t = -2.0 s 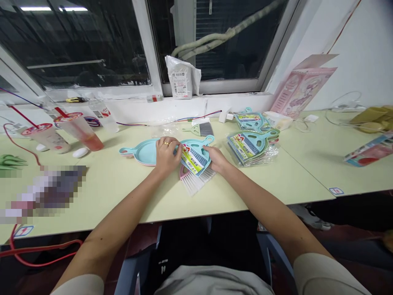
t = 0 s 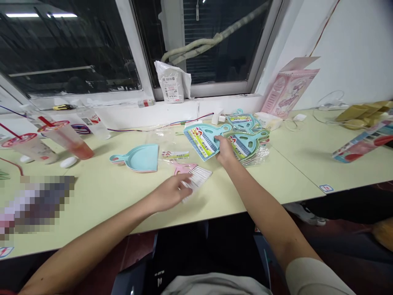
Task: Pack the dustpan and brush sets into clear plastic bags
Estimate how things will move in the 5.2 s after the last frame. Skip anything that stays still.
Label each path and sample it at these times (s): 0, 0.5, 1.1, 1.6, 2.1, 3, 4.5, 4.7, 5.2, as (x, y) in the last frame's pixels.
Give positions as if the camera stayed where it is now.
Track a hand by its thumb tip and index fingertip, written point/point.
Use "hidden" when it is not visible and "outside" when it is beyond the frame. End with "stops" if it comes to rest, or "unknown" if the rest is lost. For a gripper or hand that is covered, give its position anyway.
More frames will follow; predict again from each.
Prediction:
blue dustpan and blue brush set with label: (206, 139) (200, 143) (192, 153) (192, 170) (190, 177) (190, 179) (189, 154) stops
clear plastic bag: (194, 176) (191, 173) (183, 172) (172, 158) (173, 157) hidden (177, 170) stops
left hand: (189, 184)/(193, 177) (178, 170)/(177, 165) (169, 160)/(169, 161) (175, 159)/(174, 153) (168, 152)/(170, 152) (175, 156)/(175, 157) (170, 155)/(177, 151) stops
right hand: (214, 137)/(216, 136) (211, 140)/(211, 138) (201, 149)/(198, 145) (198, 161)/(194, 159) (194, 167)/(191, 165) (195, 168)/(192, 165) (190, 156)/(188, 149) (192, 158)/(190, 149) (191, 160)/(188, 149)

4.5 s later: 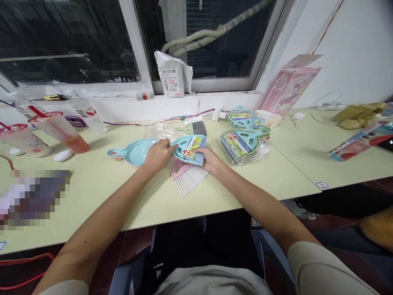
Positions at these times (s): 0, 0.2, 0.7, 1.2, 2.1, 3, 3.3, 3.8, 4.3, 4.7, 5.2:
clear plastic bag: (177, 166) (178, 166) (178, 168) (178, 168) (177, 166) (159, 154) (161, 153) (162, 154) (164, 153) (166, 153) (168, 152)
left hand: (170, 150)/(177, 147) (169, 150)/(176, 147) (172, 148)/(178, 146) (173, 149)/(179, 146) (174, 147)/(177, 144) (162, 146)/(162, 145) (164, 146)/(164, 145) (168, 147)/(168, 147) (163, 138)/(167, 142) (164, 142)/(168, 144) (164, 145)/(164, 145)

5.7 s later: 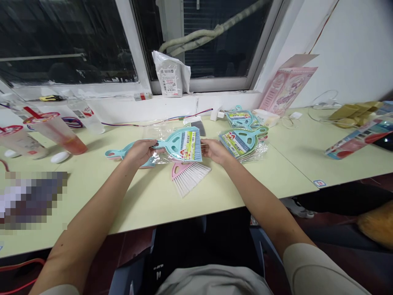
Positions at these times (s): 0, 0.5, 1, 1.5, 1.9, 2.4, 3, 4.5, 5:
blue dustpan and blue brush set with label: (182, 144) (181, 145) (178, 142) (183, 137) (185, 148) (184, 161) (185, 158) (186, 165) (188, 166)
clear plastic bag: (174, 145) (175, 145) (175, 142) (181, 138) (184, 150) (184, 163) (185, 161) (186, 168) (188, 168)
left hand: (158, 142)/(158, 141) (157, 142)/(157, 142) (153, 141)/(153, 140) (162, 143)/(159, 141) (160, 138)/(159, 141) (171, 146)/(168, 145) (168, 143)/(167, 142) (179, 152)/(169, 152) (180, 152)/(171, 151)
right hand: (200, 141)/(200, 143) (201, 143)/(201, 142) (204, 137)/(203, 139) (198, 134)/(200, 136) (200, 145)/(201, 137) (196, 145)/(197, 142) (198, 140)/(200, 142) (188, 152)/(199, 148) (187, 152)/(199, 147)

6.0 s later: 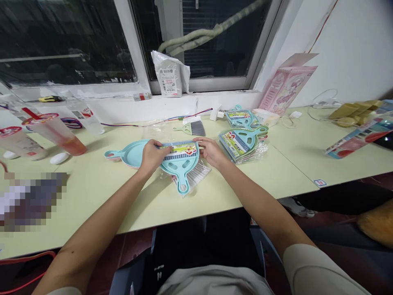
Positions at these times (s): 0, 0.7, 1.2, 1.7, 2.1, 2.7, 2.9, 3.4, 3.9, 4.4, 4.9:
blue dustpan and blue brush set with label: (180, 160) (179, 157) (180, 161) (181, 161) (184, 160) (185, 157) (184, 156) (185, 157) (185, 157) (187, 144) (201, 154)
clear plastic bag: (180, 162) (179, 160) (180, 163) (181, 164) (184, 163) (185, 161) (184, 160) (185, 161) (185, 160) (189, 146) (202, 156)
left hand: (172, 148)/(161, 146) (170, 146)/(158, 144) (171, 147)/(161, 145) (173, 149)/(162, 146) (172, 147)/(163, 146) (165, 145)/(161, 145) (166, 144)/(163, 146) (165, 148)/(166, 152) (165, 148)/(164, 151) (165, 147)/(158, 141) (178, 150)/(175, 148)
right hand: (197, 143)/(194, 140) (198, 137)/(199, 140) (196, 143)/(202, 153) (198, 144)/(205, 151) (193, 141)/(193, 145) (199, 141)/(199, 144) (199, 141)/(200, 144) (199, 141)/(200, 146) (199, 140)/(199, 145) (206, 149)/(213, 145) (221, 167)/(217, 164)

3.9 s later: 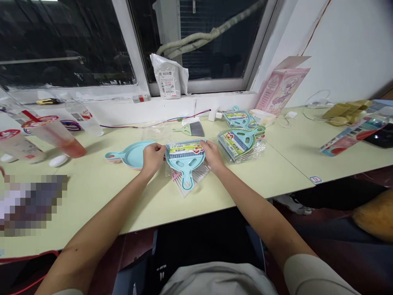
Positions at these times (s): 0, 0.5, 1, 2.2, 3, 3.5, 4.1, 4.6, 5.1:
blue dustpan and blue brush set with label: (185, 157) (187, 146) (202, 157) (215, 176) stops
clear plastic bag: (185, 161) (189, 149) (203, 159) (217, 177) stops
pink brush with white bristles: (186, 179) (186, 179) (186, 179) (171, 184) (172, 180) stops
left hand: (166, 149)/(165, 151) (166, 147)/(159, 142) (179, 151)/(176, 148) (176, 164)/(181, 162) (168, 156)/(171, 156) stops
right hand: (199, 140)/(199, 145) (206, 149)/(212, 145) (220, 166)/(217, 163) (242, 174)/(234, 166) (201, 166)/(201, 166) (226, 160)/(217, 159) (272, 140)/(267, 136) (264, 127)/(265, 124) (261, 126)/(260, 128)

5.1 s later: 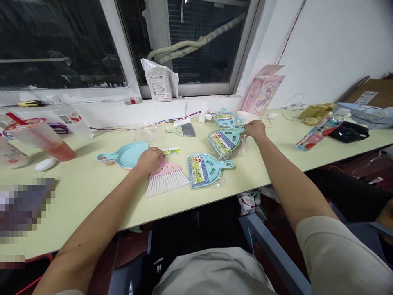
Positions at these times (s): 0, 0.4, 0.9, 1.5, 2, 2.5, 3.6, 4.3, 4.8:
bagged green dustpan with blue brush: (225, 139) (215, 134) (179, 154) (182, 156) (187, 151) (189, 151) (189, 153) (186, 153) (180, 152)
left hand: (161, 155)/(163, 155) (159, 151)/(162, 151) (154, 145)/(156, 138) (162, 146)/(162, 142) (156, 145)/(163, 148) (165, 156)/(169, 157) (169, 153)/(173, 153) (168, 157)/(174, 150) (163, 154)/(172, 149)
right hand: (246, 126)/(245, 128) (236, 121)/(235, 123) (201, 133)/(200, 137) (202, 136)/(201, 139) (208, 134)/(207, 138) (209, 134)/(209, 138) (208, 136)/(208, 139) (206, 136)/(208, 139) (203, 130)/(197, 139)

